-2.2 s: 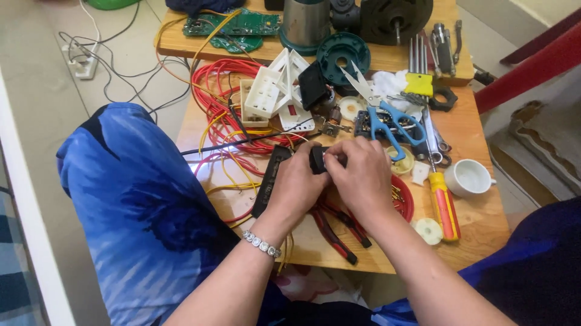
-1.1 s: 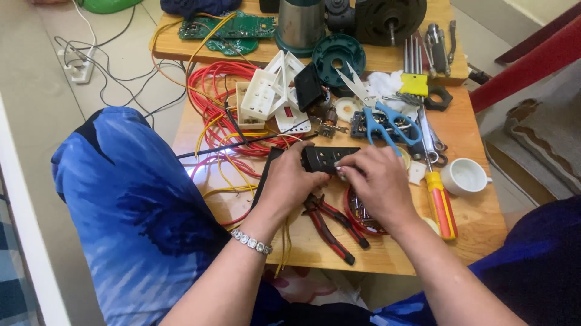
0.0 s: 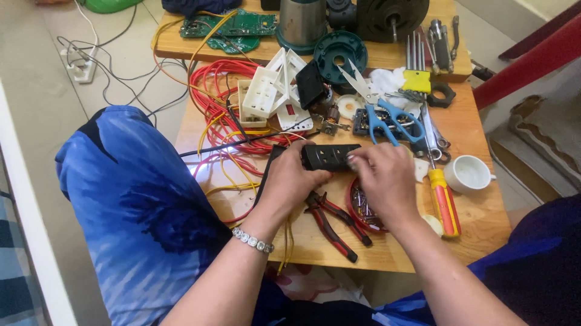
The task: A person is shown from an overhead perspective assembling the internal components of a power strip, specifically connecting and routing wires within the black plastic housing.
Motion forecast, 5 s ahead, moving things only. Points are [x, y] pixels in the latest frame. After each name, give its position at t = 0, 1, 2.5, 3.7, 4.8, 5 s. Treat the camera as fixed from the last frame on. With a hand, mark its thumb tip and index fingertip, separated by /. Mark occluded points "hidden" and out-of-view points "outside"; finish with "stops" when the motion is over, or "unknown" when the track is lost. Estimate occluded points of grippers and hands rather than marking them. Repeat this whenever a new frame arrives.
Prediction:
small crumpled white wipe: [351, 161] [345, 155] [342, 134] [328, 156] [335, 138] [327, 162]
left hand: [331, 179]/[310, 146] [344, 182]/[320, 166] [334, 180]/[322, 159] [330, 176]/[322, 159] [334, 180]/[322, 162] [332, 178]/[320, 164]
right hand: [356, 159]/[354, 157] [350, 158]/[351, 154] [347, 136]/[349, 134] [331, 161]/[332, 160] [339, 143]/[340, 144] [329, 168]/[330, 168]

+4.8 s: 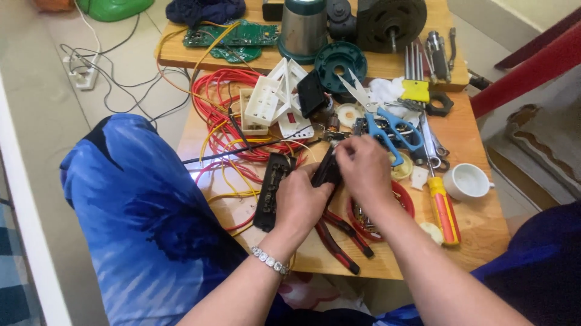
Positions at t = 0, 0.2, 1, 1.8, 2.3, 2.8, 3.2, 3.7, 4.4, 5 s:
black power strip cover: [329, 168] [334, 160] [332, 166] [327, 166] [329, 166] [330, 161] [332, 161] [332, 161] [338, 154] [320, 158]
small crumpled white wipe: [334, 146] [326, 169] [340, 157] [335, 153] [336, 154] [327, 164] [327, 169] [328, 167] [362, 148] [329, 163]
left hand: [333, 186]/[322, 169] [331, 185]/[319, 171] [332, 188]/[321, 163] [329, 185]/[318, 161] [330, 183]/[320, 159] [332, 185]/[321, 160] [330, 185]/[319, 161] [332, 185]/[321, 161] [329, 167]/[315, 150] [304, 147]/[305, 144]
right hand: [338, 150]/[339, 151] [329, 175]/[329, 175] [343, 163]/[341, 158] [339, 158]/[337, 156] [341, 158]/[340, 157] [331, 170]/[331, 168] [331, 177]/[329, 172] [332, 173]/[334, 169] [367, 157]/[367, 146] [332, 175]/[329, 163]

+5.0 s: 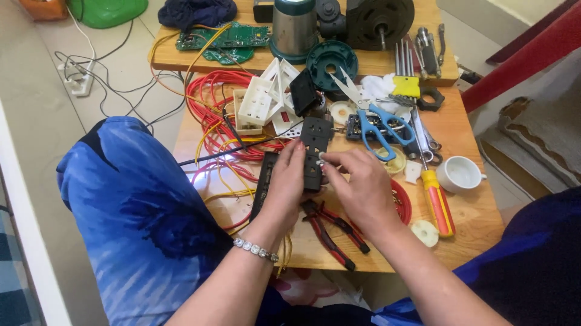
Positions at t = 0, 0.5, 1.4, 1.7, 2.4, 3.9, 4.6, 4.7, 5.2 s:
black power strip cover: [314, 153] [321, 159] [325, 157] [324, 159] [322, 162] [323, 170] [327, 175] [329, 175] [322, 174]
small crumpled white wipe: [322, 158] [331, 151] [358, 130] [340, 133] [335, 137] [336, 141] [328, 143] [335, 140] [319, 153]
left hand: [297, 142]/[299, 140] [308, 152]/[310, 144] [314, 149]/[311, 141] [325, 149]/[309, 130] [326, 163]/[319, 139] [324, 162]/[315, 142] [331, 168]/[324, 146] [332, 170]/[323, 146] [334, 173]/[325, 150]
right hand: [325, 168]/[322, 157] [339, 155]/[335, 150] [366, 134]/[361, 127] [348, 135]/[344, 130] [340, 137]/[338, 132] [343, 148]/[339, 138] [333, 146]/[332, 143] [340, 144]/[340, 141] [321, 153]/[321, 150]

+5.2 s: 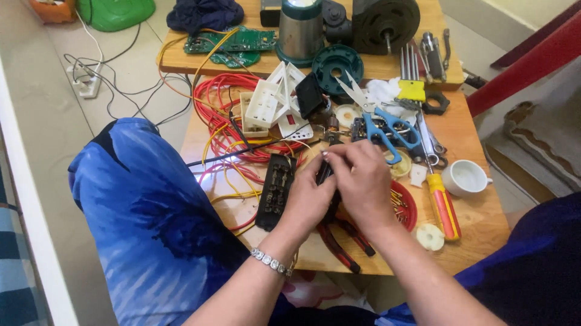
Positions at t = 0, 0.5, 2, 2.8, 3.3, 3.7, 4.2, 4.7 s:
black power strip cover: [328, 176] [336, 172] [327, 171] [323, 158] [318, 161] [319, 175] [315, 172] [311, 179]
small crumpled white wipe: [325, 155] [345, 140] [335, 145] [353, 131] [333, 137] [331, 136] [322, 137] [310, 177]
left hand: [340, 175]/[331, 152] [347, 182]/[338, 157] [341, 180]/[332, 164] [339, 179]/[332, 165] [307, 144]/[319, 148] [323, 144]/[319, 148] [304, 150]/[315, 146] [312, 151]/[321, 163]
right hand: [327, 155]/[327, 152] [349, 140]/[350, 138] [337, 150]/[341, 151] [359, 128]/[357, 121] [339, 138]/[335, 126] [339, 131]/[337, 122] [324, 141]/[325, 131] [316, 179]/[312, 172]

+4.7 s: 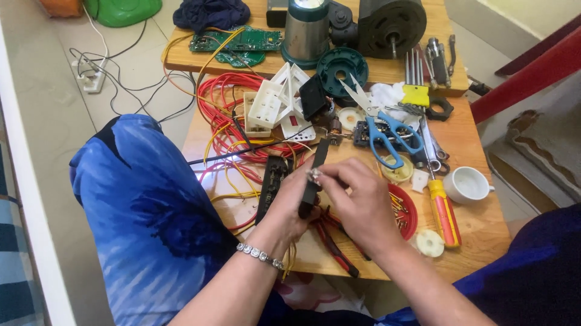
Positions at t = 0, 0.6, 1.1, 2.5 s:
black power strip cover: [314, 177] [317, 178] [311, 176] [316, 157]
small crumpled white wipe: [313, 176] [315, 185] [309, 187] [369, 137]
left hand: [316, 150]/[324, 162] [316, 160]/[313, 159] [314, 152]/[309, 158] [299, 131]/[332, 151]
right hand: [319, 177]/[316, 170] [320, 187]/[316, 183] [314, 190]/[311, 186] [381, 138]/[374, 134]

